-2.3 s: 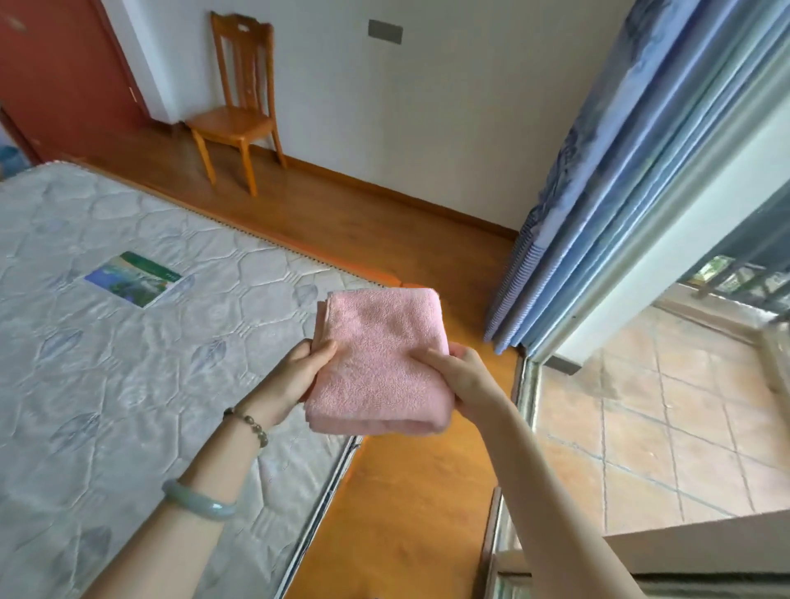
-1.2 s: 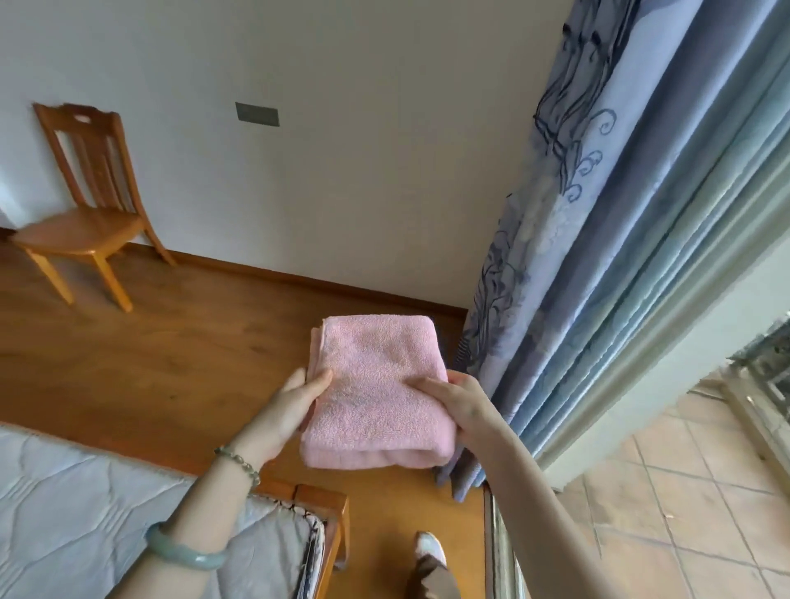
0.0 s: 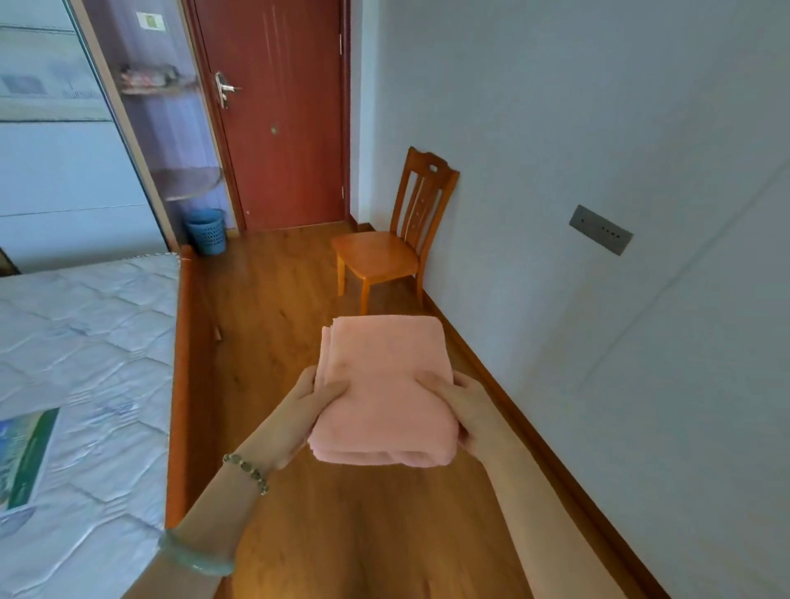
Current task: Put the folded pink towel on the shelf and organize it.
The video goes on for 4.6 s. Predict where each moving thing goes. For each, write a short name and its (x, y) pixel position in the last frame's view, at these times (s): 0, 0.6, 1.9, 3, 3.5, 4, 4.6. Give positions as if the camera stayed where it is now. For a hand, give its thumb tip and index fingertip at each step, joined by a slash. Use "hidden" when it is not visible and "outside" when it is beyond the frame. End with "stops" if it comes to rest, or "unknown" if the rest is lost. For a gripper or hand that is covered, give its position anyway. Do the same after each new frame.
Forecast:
folded pink towel: (384, 389) (328, 239) (253, 119) (196, 76) (177, 66) (164, 64) (175, 79)
left hand: (351, 372)/(343, 364) (307, 223)/(298, 227) (243, 103)/(236, 112) (186, 69)/(174, 61) (169, 56)/(154, 48) (164, 53)/(147, 46) (145, 68)/(135, 76)
right hand: (415, 373)/(419, 370) (345, 221)/(347, 224) (264, 115)/(265, 117) (206, 73)/(204, 72) (186, 64)/(178, 60) (172, 59)/(166, 57) (178, 65)/(168, 64)

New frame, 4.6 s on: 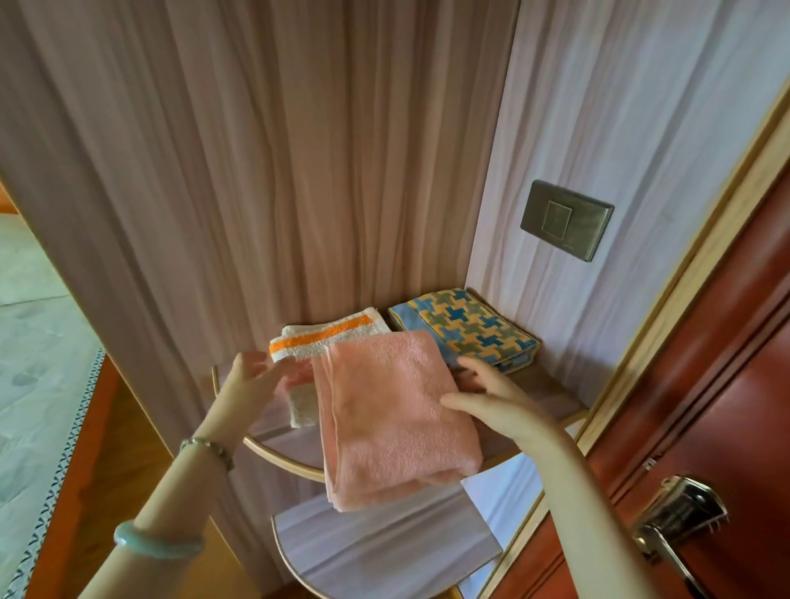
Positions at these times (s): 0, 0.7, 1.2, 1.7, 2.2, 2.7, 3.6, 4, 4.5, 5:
folded pink towel: (396, 417) (397, 421) (397, 421) (397, 421) (397, 421) (397, 421) (404, 479) (382, 451) (478, 324) (483, 350)
white towel with orange stripes: (323, 346) (316, 353) (328, 329) (343, 257) (387, 385) (382, 406) (388, 405) (369, 375) (455, 269) (468, 297)
left hand: (294, 357)/(268, 356) (294, 361)/(291, 378) (296, 344)/(291, 338) (292, 250)/(283, 236) (326, 364)/(329, 369) (389, 428)/(382, 354) (349, 411)/(336, 401) (326, 378)/(344, 382) (437, 271)/(409, 275) (451, 295)/(400, 315)
right hand: (433, 399)/(445, 362) (374, 334)/(388, 325) (363, 332)/(383, 315) (378, 226)/(389, 217) (409, 347)/(430, 358) (384, 393)/(385, 347) (439, 371)/(441, 398) (420, 362)/(408, 370) (515, 244)/(515, 266) (530, 289)/(534, 330)

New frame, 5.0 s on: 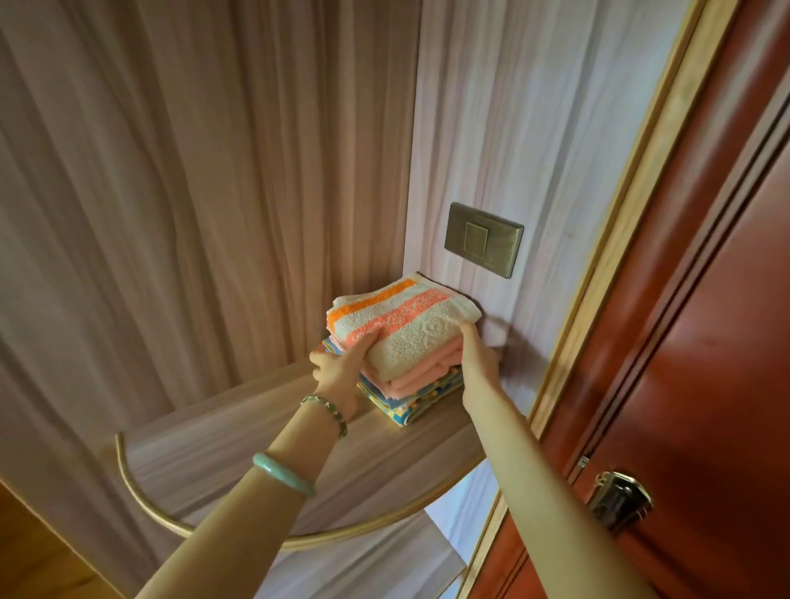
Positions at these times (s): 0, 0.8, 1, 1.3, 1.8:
folded pink towel: (422, 373) (405, 371) (394, 380) stops
left hand: (382, 323)/(335, 346) (346, 306)/(336, 320) (364, 312)/(336, 314) (375, 323)/(357, 313) (395, 334)/(397, 313)
right hand: (459, 309)/(469, 346) (443, 307)/(469, 302) (418, 325)/(444, 311) (420, 340)/(447, 322) (408, 323)/(404, 308)

